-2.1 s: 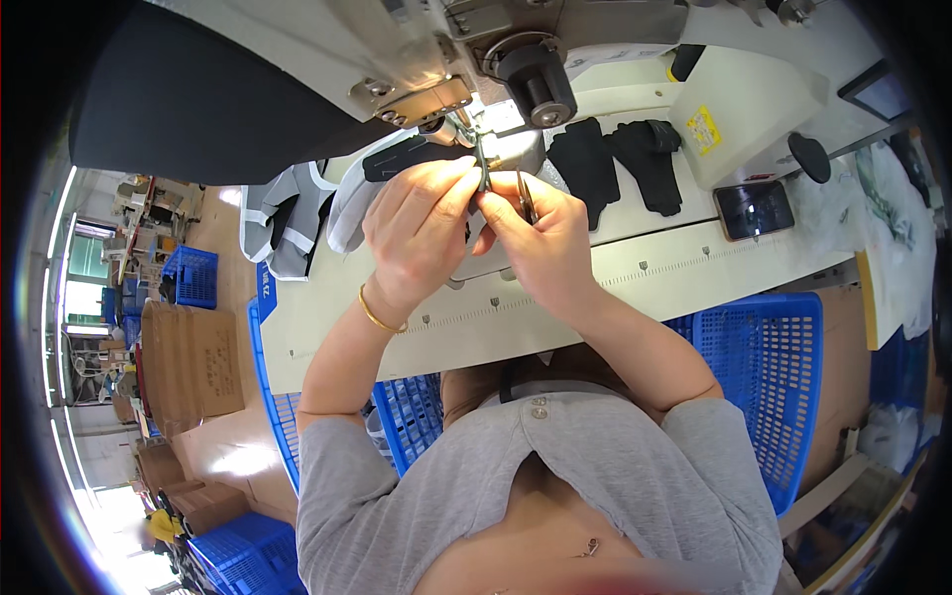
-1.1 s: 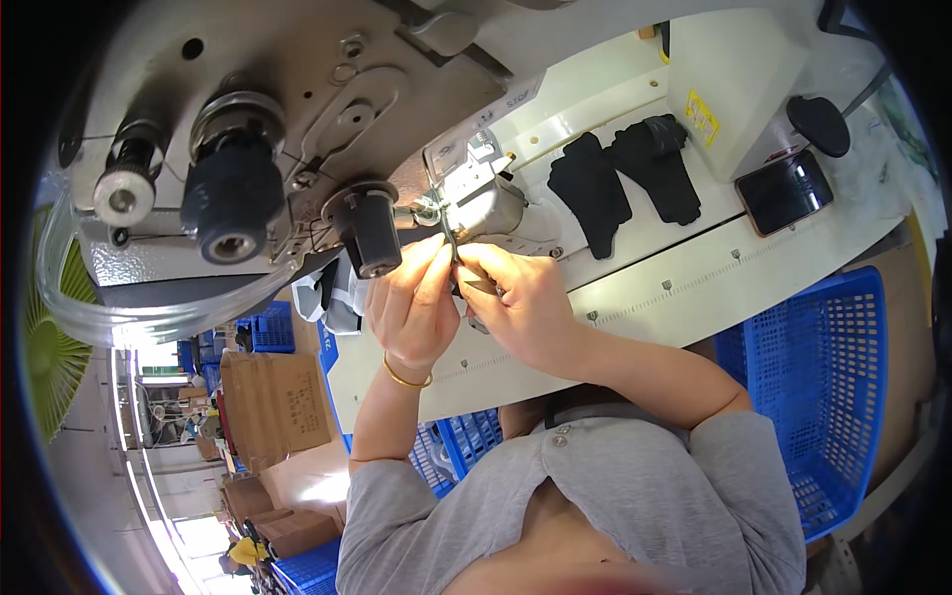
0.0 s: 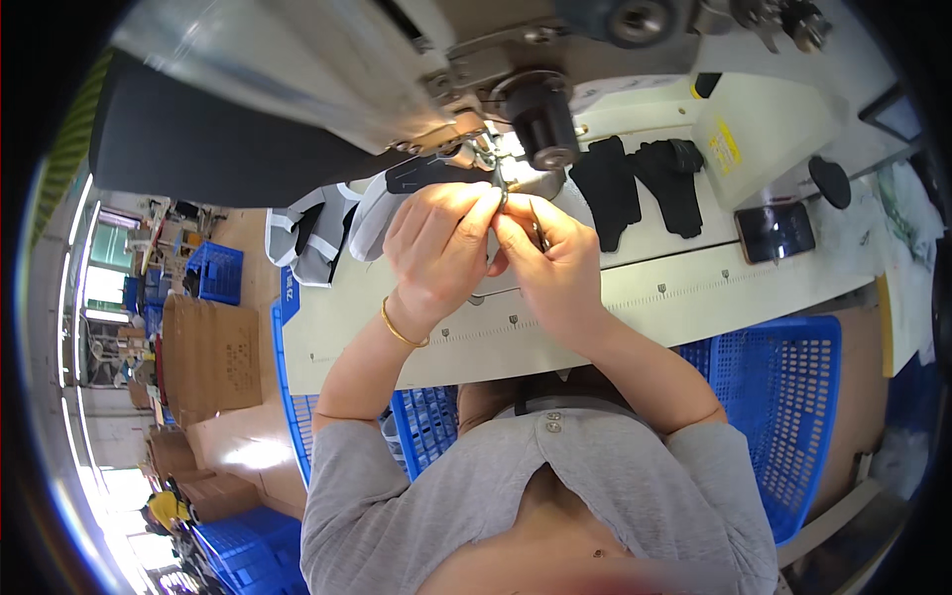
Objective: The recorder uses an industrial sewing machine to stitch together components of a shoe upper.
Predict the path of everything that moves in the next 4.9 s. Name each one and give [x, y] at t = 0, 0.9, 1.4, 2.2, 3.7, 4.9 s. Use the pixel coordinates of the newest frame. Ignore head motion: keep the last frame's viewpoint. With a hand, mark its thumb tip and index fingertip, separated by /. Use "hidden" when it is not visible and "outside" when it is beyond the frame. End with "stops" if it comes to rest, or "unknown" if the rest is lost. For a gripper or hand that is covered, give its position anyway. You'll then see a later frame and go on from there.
gray and black shoe upper: [390, 193] [381, 196] [382, 191] [412, 180] [405, 269] [497, 361]
metal thread snips: [540, 235] [521, 244] [523, 242] [515, 302] [496, 261] [527, 281]
left hand: [487, 223]/[491, 194] [490, 229]/[488, 191] [487, 220]/[483, 190] [439, 222]/[440, 203] [407, 315]/[401, 312] [482, 275]/[492, 281]
right hand: [499, 221]/[491, 216] [492, 232]/[479, 207] [496, 233]/[482, 205] [519, 295]/[515, 291] [483, 275]/[499, 269] [522, 298]/[532, 271]

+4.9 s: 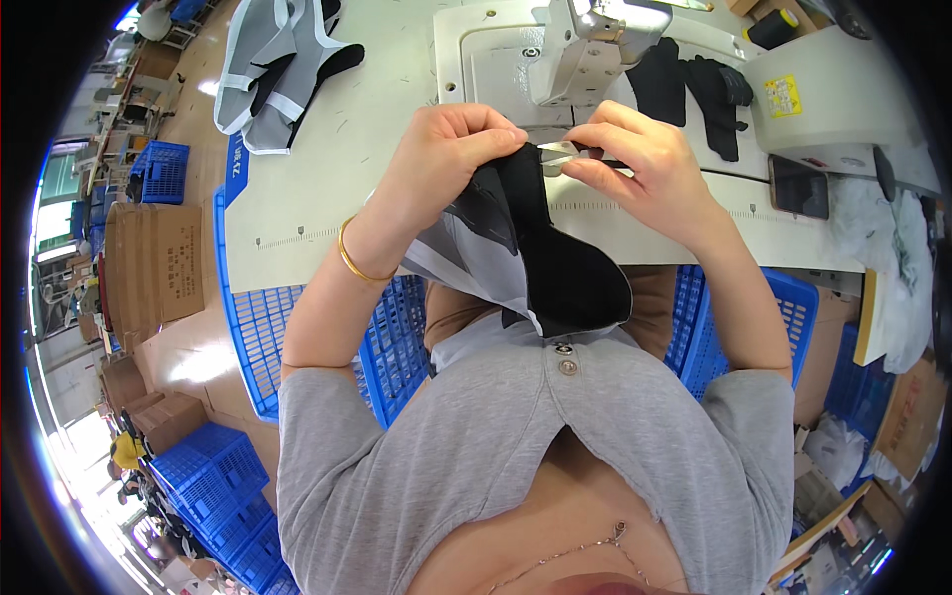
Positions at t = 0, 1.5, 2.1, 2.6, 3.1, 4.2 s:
gray and black shoe upper: [513, 245] [538, 221] [524, 221] [516, 229] [527, 228] [533, 230]
metal thread snips: [573, 152] [609, 151] [570, 188] [554, 201] [559, 160] [545, 141]
left hand: [512, 135]/[520, 146] [512, 175]/[502, 170] [513, 181]/[519, 132] [503, 198]/[517, 137] [517, 178]/[502, 134] [515, 177]/[519, 147]
right hand: [564, 170]/[579, 142] [572, 141]/[588, 125] [562, 203]/[576, 185] [540, 215]/[554, 196] [543, 179]/[567, 157] [542, 160]/[560, 128]

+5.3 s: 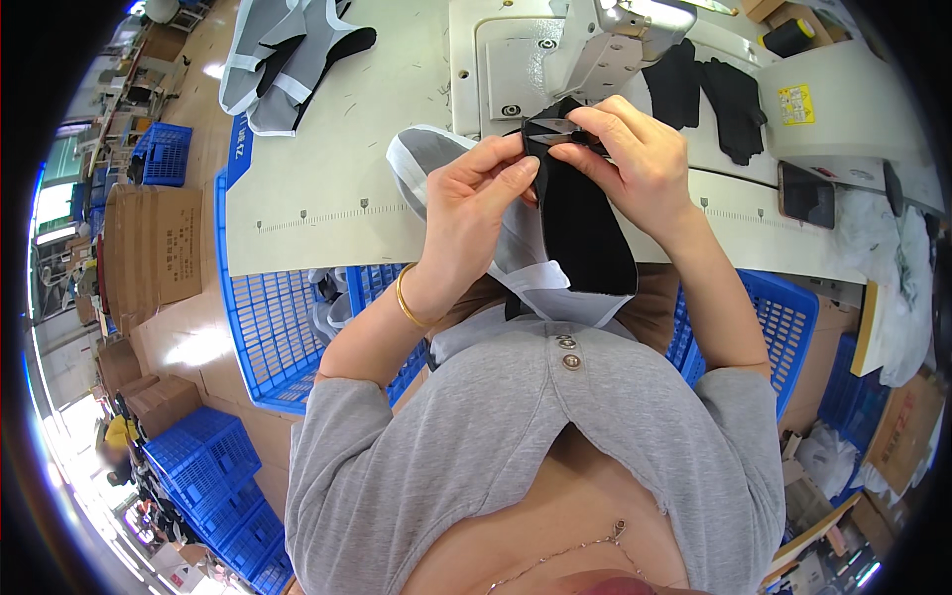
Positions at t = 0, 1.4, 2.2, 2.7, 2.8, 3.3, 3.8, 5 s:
gray and black shoe upper: [543, 220] [234, 306] hidden hidden hidden hidden hidden hidden
gray and black shoe upper: [300, 70] hidden [313, 42] [378, 77] [421, 179] [533, 236] [569, 213] [587, 222]
metal thread snips: [565, 134] [660, 129] [805, 509] [557, 171] [569, 194] [611, 204] [641, 180] [763, 58]
left hand: [530, 165]/[539, 141] [192, 323]/[191, 320] [288, 39]/[275, 19] [437, 153]/[422, 143] [464, 172]/[444, 163] [485, 166]/[508, 159] [542, 135]/[539, 142] [557, 130]/[562, 136]
right hand: [556, 152]/[579, 121] [634, 135]/[633, 142] outside [504, 176]/[507, 104] [506, 205]/[515, 123] [576, 213]/[571, 196] [629, 181]/[622, 170] [756, 67]/[754, 55]

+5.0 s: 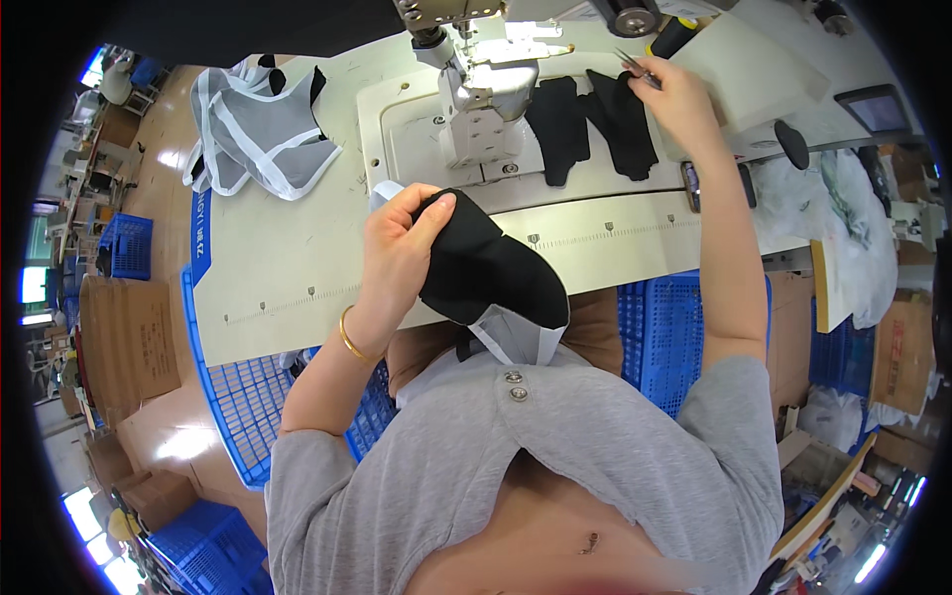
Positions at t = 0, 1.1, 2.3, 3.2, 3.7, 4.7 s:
gray and black shoe upper: [491, 275] [476, 283] [469, 271] [457, 194] [451, 192] [451, 213]
metal thread snips: [640, 70] [494, 216] [519, 221] [536, 137] [528, 136] [535, 161]
black fabric piece: [623, 119] [493, 269] [479, 267] [453, 177] [450, 180] [452, 220]
left hand: [449, 202]/[456, 206] [440, 214]/[453, 205] [431, 196]/[438, 185] [440, 80]/[437, 80] [427, 111]/[419, 80] [444, 159]/[472, 130]
right hand: [634, 81]/[631, 70] [478, 229]/[487, 232] [492, 232]/[498, 233] [493, 135]/[490, 146] [485, 136]/[485, 144] [491, 179]/[485, 149]

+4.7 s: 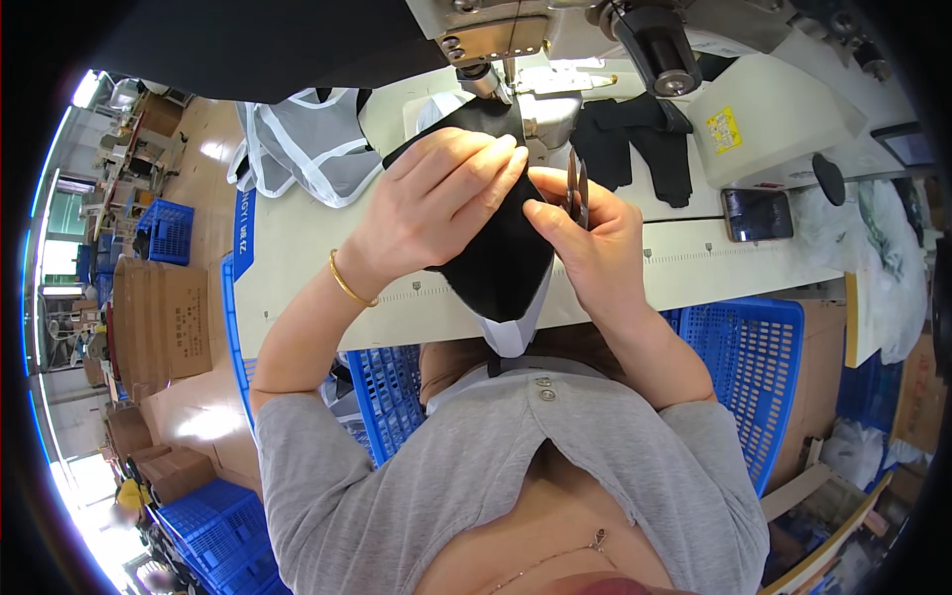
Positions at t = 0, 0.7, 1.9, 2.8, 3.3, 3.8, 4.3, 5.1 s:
gray and black shoe upper: [494, 238] [504, 239] [509, 236] [513, 221] [510, 202] [511, 191] [492, 174] [425, 276]
metal thread snips: [577, 190] [579, 194] [577, 197] [567, 158] [576, 141] [582, 137] [583, 140] [580, 288]
black fabric piece: [494, 245] [507, 251] [515, 251] [513, 228] [514, 193] [514, 179] [485, 153] [423, 281]
left hand: [488, 184]/[517, 158] [491, 191]/[517, 163] [497, 192]/[516, 171] [487, 165]/[508, 139] [480, 153]/[502, 117] [476, 147]/[495, 115] [414, 122]/[395, 98] [414, 234]/[436, 178]
right hand: [533, 207]/[530, 175] [541, 208]/[537, 175] [540, 208]/[536, 180] [536, 174]/[528, 147] [547, 160]/[532, 136] [551, 151]/[538, 129] [550, 154]/[540, 137] [572, 287]/[553, 277]

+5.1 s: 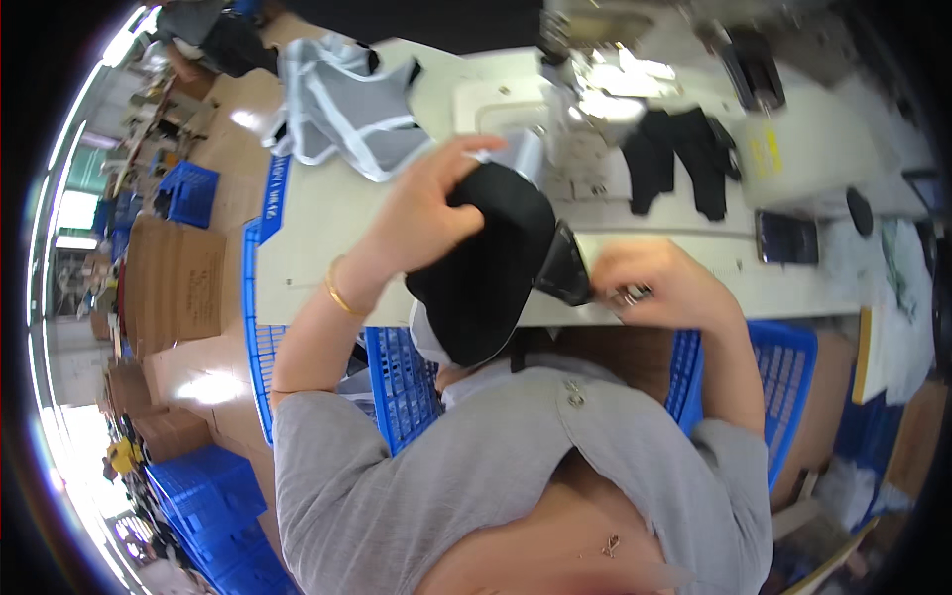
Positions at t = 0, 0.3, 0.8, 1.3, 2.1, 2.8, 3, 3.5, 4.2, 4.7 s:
gray and black shoe upper: [479, 260] [505, 288] [529, 280] [533, 284] [518, 277] [523, 278] stops
metal thread snips: [628, 295] [602, 240] [596, 247] [680, 162] [725, 225] [731, 156] [727, 149] [743, 159] [665, 148] [752, 159]
black fabric piece: [476, 265] [535, 305] [546, 305] [558, 287] [543, 268] [553, 261] [542, 261] [548, 264] [553, 269] [550, 275]
black fabric piece: [650, 158] [650, 158] [650, 158] [656, 166] [666, 167] [684, 167] [686, 163] [712, 174] [721, 169] [715, 179]
left hand: [473, 217]/[503, 165] [538, 253]/[561, 201] [509, 261]/[536, 246] [513, 244]/[508, 248] [491, 232]/[486, 237] [494, 229]/[492, 233] [489, 230]/[487, 236] [491, 229]/[490, 236] [501, 234]/[498, 237] [502, 238]/[497, 244]
right hand: [619, 292]/[604, 280] [577, 249]/[582, 211] [574, 245]/[591, 240] [674, 164]/[677, 154] [716, 224]/[716, 199] [710, 160]/[715, 160] [708, 154]/[711, 155] [727, 169]/[731, 166] [662, 154]/[671, 143] [730, 155]/[733, 148]

